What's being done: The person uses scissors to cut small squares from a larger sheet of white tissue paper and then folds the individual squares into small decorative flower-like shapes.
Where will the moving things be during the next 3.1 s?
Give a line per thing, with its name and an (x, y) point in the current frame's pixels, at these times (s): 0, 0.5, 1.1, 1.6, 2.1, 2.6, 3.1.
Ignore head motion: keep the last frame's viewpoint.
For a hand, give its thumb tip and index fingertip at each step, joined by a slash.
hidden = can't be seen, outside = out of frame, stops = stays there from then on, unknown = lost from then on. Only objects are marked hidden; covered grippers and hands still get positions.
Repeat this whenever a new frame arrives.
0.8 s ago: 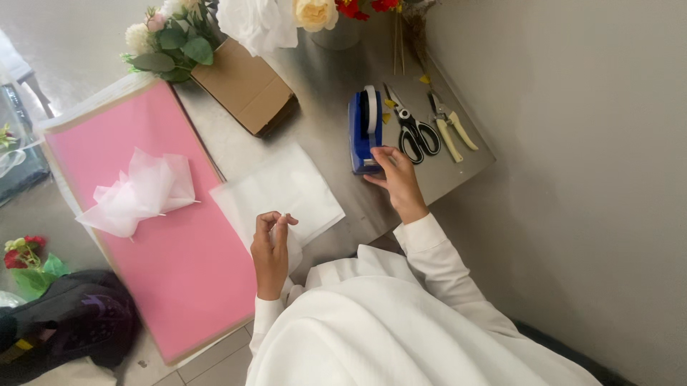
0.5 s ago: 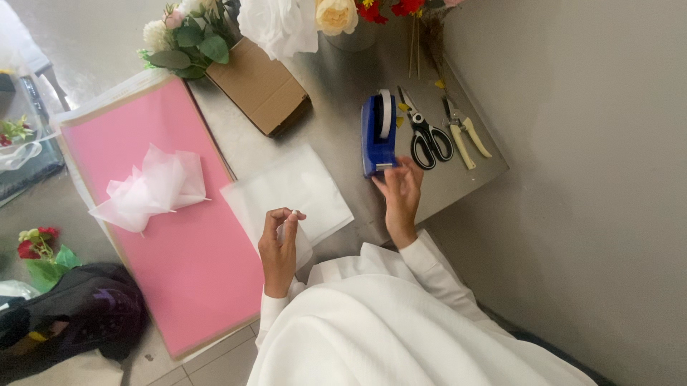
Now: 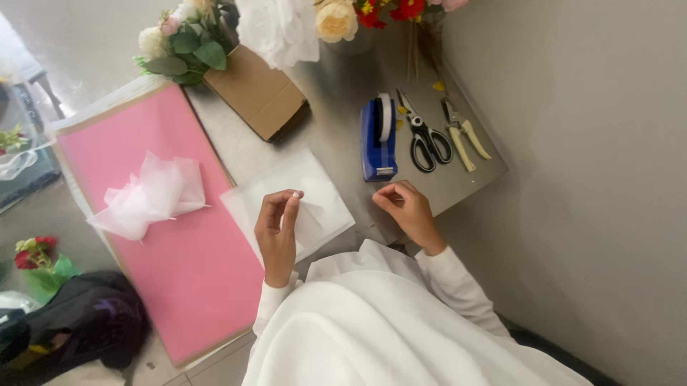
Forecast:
folded white tissue paper piece: (305, 225) (279, 249) (282, 254) (274, 271) (267, 283) (268, 284) (266, 300)
left hand: (294, 198)/(297, 198) (263, 209)/(268, 206) (270, 223)/(274, 216) (275, 231)/(271, 224) (271, 246)/(275, 239) (277, 237)/(284, 235) (274, 256)/(283, 250)
right hand: (374, 198)/(379, 196) (276, 220)/(262, 189) (269, 224)/(259, 206) (272, 236)/(266, 232) (273, 243)/(265, 242) (274, 236)/(272, 234) (280, 247)/(272, 248)

